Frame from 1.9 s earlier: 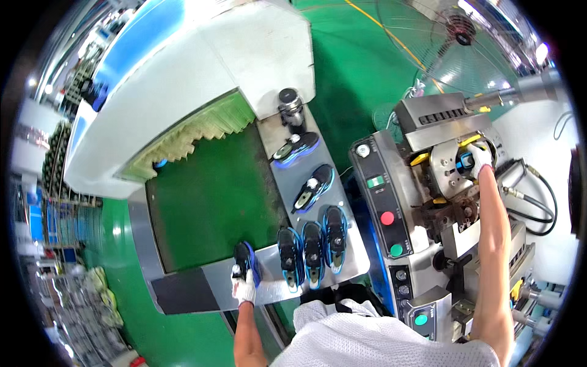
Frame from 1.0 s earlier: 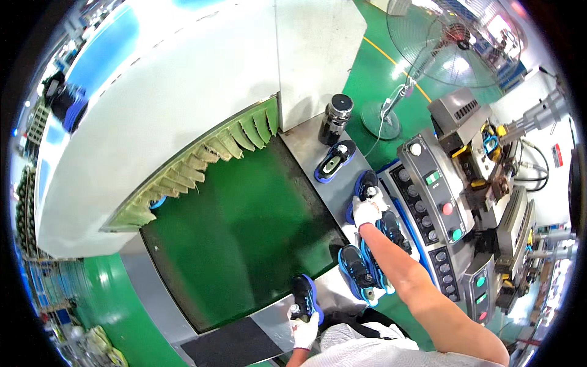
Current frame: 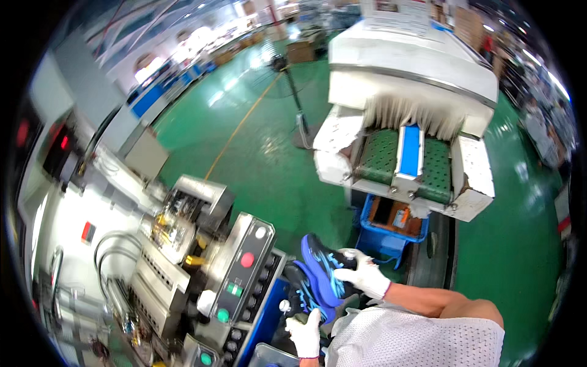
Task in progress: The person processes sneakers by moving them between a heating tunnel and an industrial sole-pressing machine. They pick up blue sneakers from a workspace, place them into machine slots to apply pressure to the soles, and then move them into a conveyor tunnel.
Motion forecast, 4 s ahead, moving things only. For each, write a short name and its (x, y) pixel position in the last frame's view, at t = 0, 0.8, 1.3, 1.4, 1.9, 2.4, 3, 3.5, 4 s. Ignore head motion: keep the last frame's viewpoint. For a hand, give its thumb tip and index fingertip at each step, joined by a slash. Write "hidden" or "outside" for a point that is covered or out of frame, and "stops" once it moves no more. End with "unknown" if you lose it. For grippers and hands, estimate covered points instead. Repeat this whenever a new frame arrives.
black sneaker with purple sole: (307, 294) (383, 121) hidden hidden hidden hidden hidden (385, 118) (385, 118)
black sneaker with purple sole: (328, 266) (441, 140) hidden hidden hidden hidden hidden (439, 130) (439, 130)
black and blue sneaker: hidden hidden (175, 228) (175, 228) (175, 228) (175, 228) (175, 228) (175, 228) (193, 231)
black and blue sneaker: outside outside outside outside outside outside outside (229, 273) (259, 231)
left hand: (317, 311)/(299, 314) (389, 146)/(375, 138) outside outside outside outside outside (190, 258)/(178, 256) (192, 226)/(182, 231)
right hand: (336, 275)/(341, 256) (434, 141)/(448, 135) (326, 279)/(317, 274) (317, 289)/(308, 285) (305, 281)/(303, 276) (293, 290)/(292, 284) outside (265, 276)/(256, 270) (297, 241)/(297, 232)

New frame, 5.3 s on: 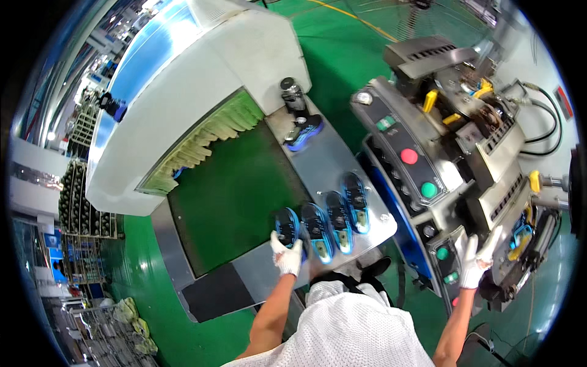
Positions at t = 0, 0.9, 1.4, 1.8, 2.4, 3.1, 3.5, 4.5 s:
black and blue sneaker: (316, 232) (320, 233) outside outside outside stops
black and blue sneaker: (287, 229) (276, 223) (387, 345) outside outside stops
black and blue sneaker: (178, 172) (178, 172) (178, 172) (178, 172) (178, 172) (178, 172) (182, 173) (309, 205)
left hand: (299, 242)/(275, 233) (267, 240)/(258, 226) (367, 323)/(377, 305) outside (398, 354)/(401, 348) (246, 198)/(243, 191) (182, 173)/(178, 174) (316, 237)/(319, 227)
right hand: (476, 237)/(497, 227) (320, 241)/(337, 230) outside outside outside (401, 313)/(406, 312) (400, 311)/(405, 307) (311, 246)/(324, 221)

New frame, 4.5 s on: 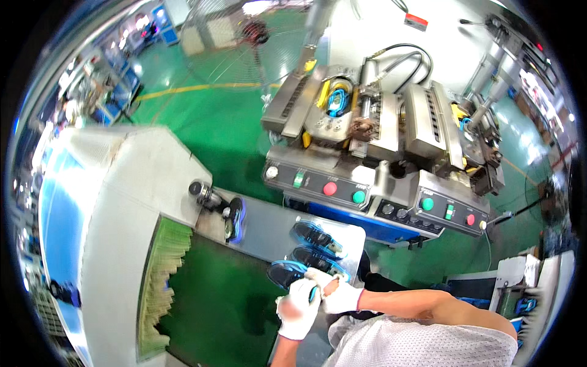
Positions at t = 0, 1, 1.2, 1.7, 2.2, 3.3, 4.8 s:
black and blue sneaker: (320, 262) (320, 262) (320, 262) (320, 262) (320, 262) (320, 262) (499, 359)
black and blue sneaker: (338, 101) (331, 104) (337, 87) (276, 250) (292, 293) (290, 288) (510, 313)
black and blue sneaker: (295, 277) (439, 169) (426, 142) (341, 101) (343, 110) (329, 108) hidden
left hand: (318, 293)/(313, 284) (337, 101)/(317, 92) (332, 89)/(310, 78) (283, 262)/(258, 262) (298, 302)/(282, 313) (310, 293)/(288, 300) (507, 319)/(515, 304)
right hand: (318, 301)/(310, 277) (446, 204)/(441, 196) (430, 172)/(422, 164) (335, 98)/(335, 97) (326, 112)/(330, 114) (348, 226)/(339, 207) (494, 360)/outside

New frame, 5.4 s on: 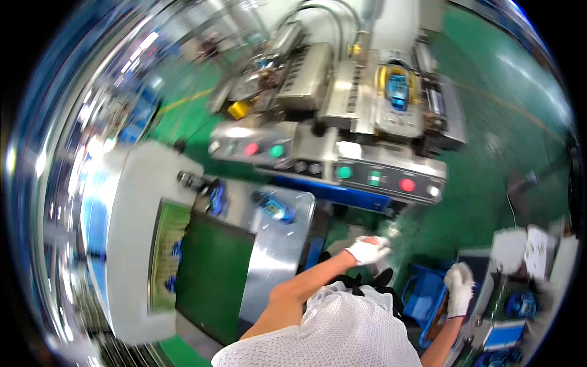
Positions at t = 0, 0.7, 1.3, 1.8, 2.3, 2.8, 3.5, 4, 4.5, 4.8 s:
black and blue sneaker: (397, 90) (397, 90) (397, 90) (397, 90) (397, 90) (408, 88) (341, 168) (269, 231) (274, 222) (274, 222)
black and blue sneaker: (171, 284) (171, 284) (178, 287) (229, 248) (383, 185) (459, 198) (413, 83) (426, 87) (416, 71) (416, 71)
left hand: (389, 253)/(386, 249) (198, 282)/(189, 285) (183, 295)/(182, 296) (251, 258)/(248, 252) (350, 130)/(343, 102) (414, 95)/(398, 88) (320, 183)/(316, 162) (274, 241)/(256, 244) (279, 235)/(270, 230) (178, 248)/(173, 248)
right hand: (457, 274)/(463, 268) (383, 245)/(388, 238) (365, 235)/(368, 230) (274, 262)/(267, 243) (388, 210)/(386, 202) (448, 239)/(452, 235) (414, 82)/(418, 87) (416, 87)/(424, 87) (371, 182)/(366, 154) (398, 211)/(395, 182)

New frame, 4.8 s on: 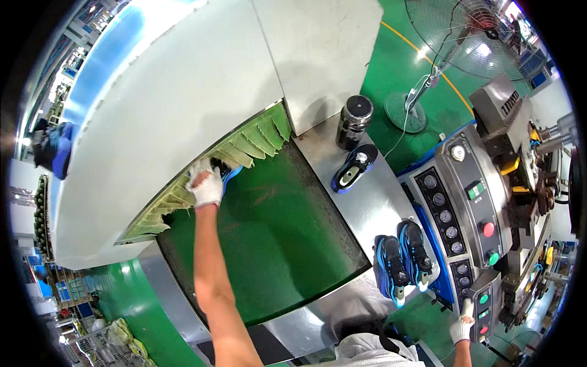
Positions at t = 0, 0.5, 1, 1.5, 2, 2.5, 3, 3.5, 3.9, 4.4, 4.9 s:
black and blue sneaker: (552, 177) (552, 177) (552, 177) (552, 177) (514, 150) (535, 157) (416, 251) (354, 278) (371, 271) stops
black and blue sneaker: (223, 173) (254, 219) (388, 302) (500, 299) (523, 291) (522, 264) (508, 157) (504, 150) (521, 148) stops
black and blue sneaker: hidden hidden hidden hidden hidden hidden hidden hidden (163, 226) (178, 235) (193, 243)
left hand: (216, 167)/(206, 161) (258, 228)/(243, 215) (392, 312)/(395, 287) (519, 212)/(525, 197) (502, 157)/(497, 131) (527, 154)/(520, 125) (388, 266)/(369, 250) (361, 291)/(334, 286) (383, 283)/(356, 275) (221, 211)/(213, 203) (168, 199)/(163, 201)
right hand: (449, 320)/(467, 302) (419, 333)/(431, 323) (432, 312)/(407, 310) (512, 322)/(508, 290) (528, 312)/(526, 283) (522, 286)/(521, 267) (505, 147)/(508, 145) (502, 135)/(501, 138) (464, 249)/(483, 226) (447, 289)/(465, 268) (457, 334)/(467, 323)

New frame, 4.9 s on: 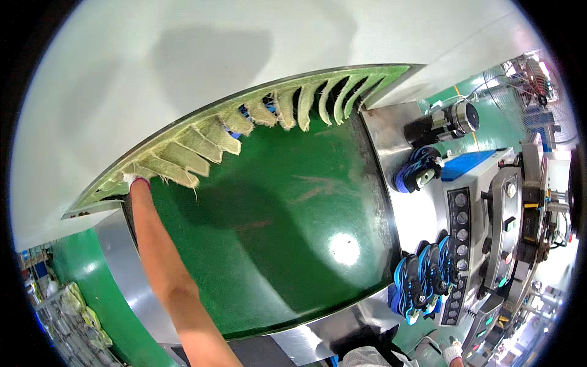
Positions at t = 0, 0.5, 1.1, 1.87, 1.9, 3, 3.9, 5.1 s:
black and blue sneaker: (525, 303) (525, 303) (525, 303) (525, 303) (525, 303) (525, 303) (505, 290) (391, 306)
black and blue sneaker: (211, 246) (235, 259) (502, 346) (508, 360) (509, 359) (513, 351) outside (505, 294)
left hand: (145, 151)/(137, 151) (186, 236)/(180, 225) (468, 332)/(475, 327) (485, 326)/(494, 318) (485, 327)/(493, 318) (493, 330)/(494, 318) (502, 288)/(508, 273) (366, 311)/(347, 301)
right hand: (443, 343)/(451, 335) (426, 330)/(436, 318) (447, 332)/(451, 314) (475, 360)/(476, 356) (476, 360)/(476, 357) (489, 348)/(488, 337) outside (503, 286)/(501, 288)

